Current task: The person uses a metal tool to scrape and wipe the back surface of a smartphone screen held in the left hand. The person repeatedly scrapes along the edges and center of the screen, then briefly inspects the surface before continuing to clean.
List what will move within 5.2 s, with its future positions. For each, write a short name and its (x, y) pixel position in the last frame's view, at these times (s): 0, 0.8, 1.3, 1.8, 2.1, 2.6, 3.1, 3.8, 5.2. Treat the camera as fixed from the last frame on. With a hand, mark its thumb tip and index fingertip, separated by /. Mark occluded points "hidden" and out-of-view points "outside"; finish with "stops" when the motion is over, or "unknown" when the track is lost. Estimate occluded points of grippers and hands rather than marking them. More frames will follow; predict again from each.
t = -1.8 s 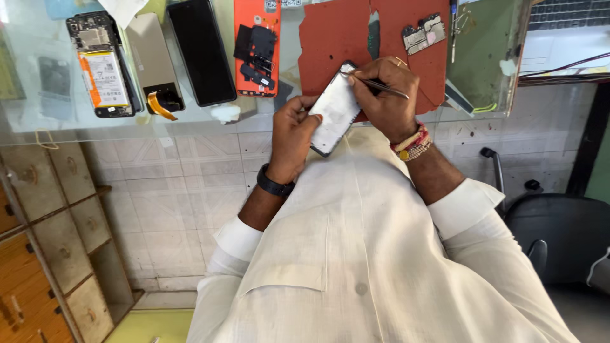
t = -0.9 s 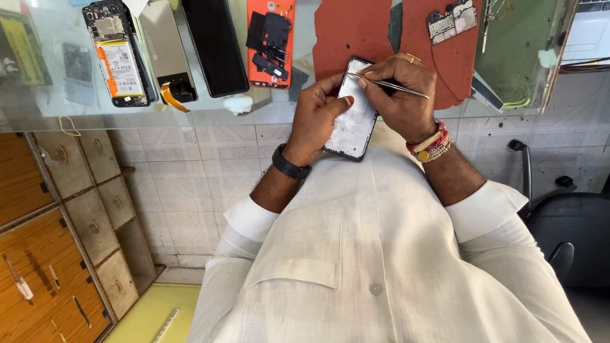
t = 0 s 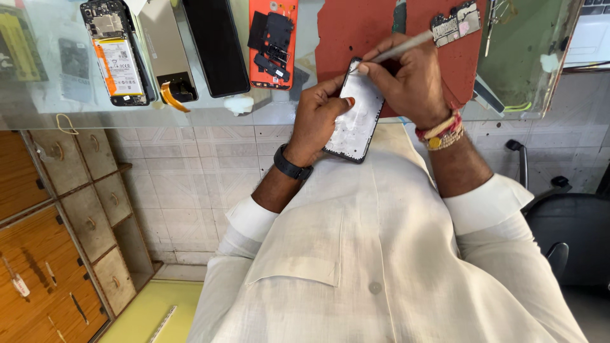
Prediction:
metal tweezers: (395, 50) (374, 27) (388, 25) (383, 33) (396, 32) (377, 82) (372, 78) (387, 87) (366, 83)
left hand: (351, 102)/(359, 77) (348, 102)/(360, 79) (350, 103)/(359, 78) (349, 104)/(361, 83) (349, 104)/(360, 80) (346, 93)/(339, 93) (342, 98)/(343, 79) (345, 98)/(340, 80) (336, 94)/(334, 93)
right hand: (361, 67)/(368, 63) (352, 50)/(364, 43) (357, 43)/(367, 42) (352, 51)/(360, 50) (364, 41)/(372, 41) (352, 80)/(359, 75) (346, 72)/(353, 72) (362, 68)/(370, 75) (334, 81)/(341, 77)

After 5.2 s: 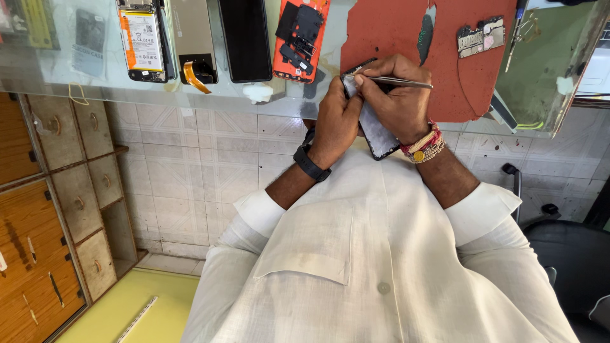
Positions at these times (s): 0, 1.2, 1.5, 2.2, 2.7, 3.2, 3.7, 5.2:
metal tweezers: (392, 82) (412, 68) (412, 72) (402, 75) (412, 62) (387, 77) (383, 72) (395, 71)
right hand: (360, 76)/(368, 73) (378, 60)/(390, 66) (375, 60)/(383, 66) (366, 63)/(375, 70) (369, 57)/(378, 66) (357, 83)/(364, 79) (350, 75)/(360, 75) (362, 79)/(366, 73)

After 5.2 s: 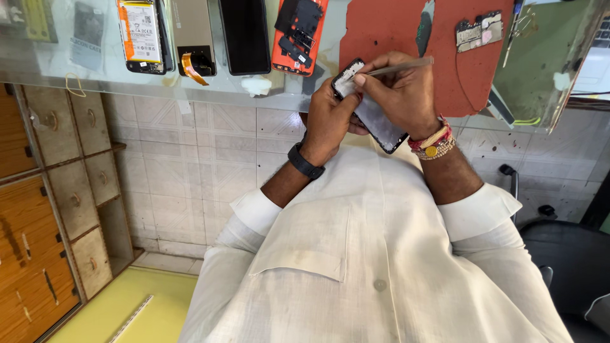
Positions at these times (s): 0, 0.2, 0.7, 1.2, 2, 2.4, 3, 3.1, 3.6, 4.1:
metal tweezers: (392, 69) (383, 66) (389, 52) (419, 57) (391, 75) (394, 72) (388, 88) (391, 91) (416, 117) (395, 94)
left hand: (356, 93)/(357, 81) (356, 92)/(356, 79) (356, 96)/(357, 81) (361, 99)/(360, 88) (347, 85)/(356, 86) stops
right hand: (359, 76)/(363, 70) (352, 75)/(356, 73) (356, 62)/(362, 64) (387, 49)/(395, 54) (365, 71)/(368, 68) (363, 67)/(368, 66) (368, 73)/(375, 73) (371, 76)/(377, 76) (397, 101)/(404, 102) (373, 80)/(381, 83)

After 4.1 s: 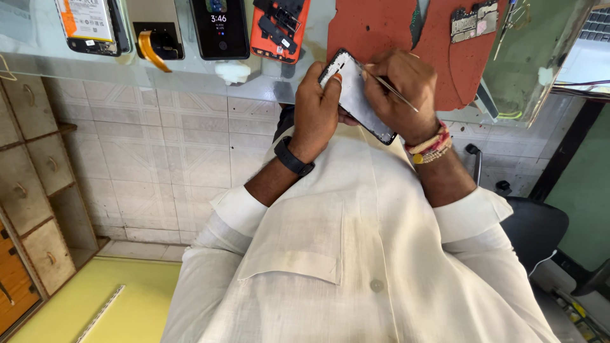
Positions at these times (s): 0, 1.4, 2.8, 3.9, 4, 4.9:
metal tweezers: (391, 89) (392, 96) (398, 57) (385, 31) (381, 39) (383, 39)
right hand: (368, 72)/(377, 76) (370, 80)/(376, 83) (360, 54)/(363, 51) (350, 40)/(357, 45) (352, 41)/(358, 46) (347, 41)/(353, 45)

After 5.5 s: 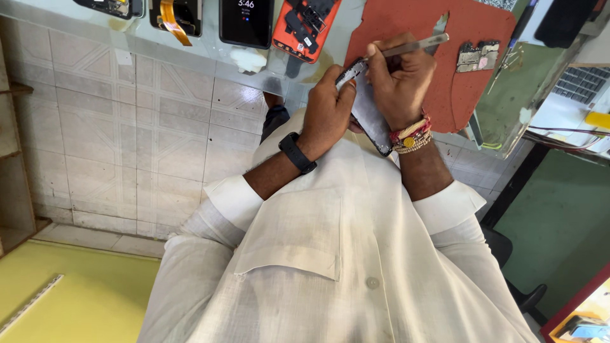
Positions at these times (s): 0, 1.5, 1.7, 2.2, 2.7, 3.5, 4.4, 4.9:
smartphone screen frame with silver back: (369, 107) (367, 105) (369, 107) (376, 112) (387, 125) (384, 123) (372, 85) (373, 89)
metal tweezers: (408, 47) (404, 39) (433, 42) (404, 60) (393, 129) (451, 106) (436, 104) (431, 107)
left hand: (353, 82)/(355, 84) (352, 80)/(354, 82) (352, 82)/(354, 83) (360, 89)/(361, 87) (378, 110)/(376, 93) (367, 102)/(371, 99) (349, 71)/(352, 69) (348, 72)/(352, 71)
right hand: (371, 46)/(376, 51) (372, 39)/(376, 47) (389, 40)/(392, 44) (383, 62)/(385, 52) (407, 82)/(413, 83) (452, 58)/(459, 81) (431, 92)/(434, 87) (424, 105)/(431, 101)

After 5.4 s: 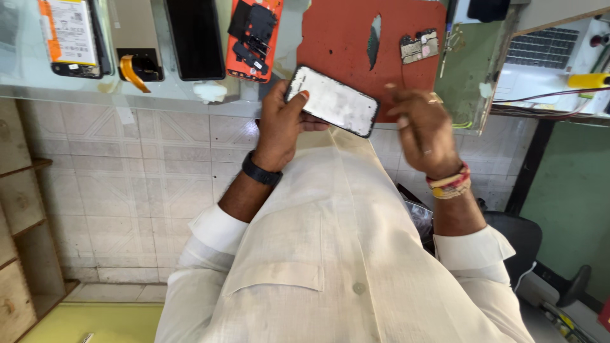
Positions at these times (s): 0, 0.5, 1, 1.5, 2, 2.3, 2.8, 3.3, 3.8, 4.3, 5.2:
metal tweezers: (415, 129) (344, 79) (338, 75) (342, 77) (343, 76) (343, 72) (340, 67) (339, 55) (363, 52) (385, 131) (393, 140)
left hand: (304, 92)/(309, 87) (305, 94)/(307, 88) (305, 95)/(308, 93) (306, 96)/(309, 94) (307, 99)/(309, 98) (307, 98)/(309, 98) (305, 98)/(308, 96) (305, 99)/(308, 95) (305, 99)/(308, 97) (311, 104)/(298, 99) (307, 106)/(309, 102)
right hand: (402, 115)/(395, 111) (323, 82)/(327, 71) (319, 73)/(317, 65) (319, 76)/(319, 74) (317, 76)/(319, 75) (315, 75)/(321, 73) (312, 72)/(319, 69) (311, 57)/(323, 64) (330, 53)/(342, 55) (370, 107)/(381, 105) (383, 116)/(392, 111)

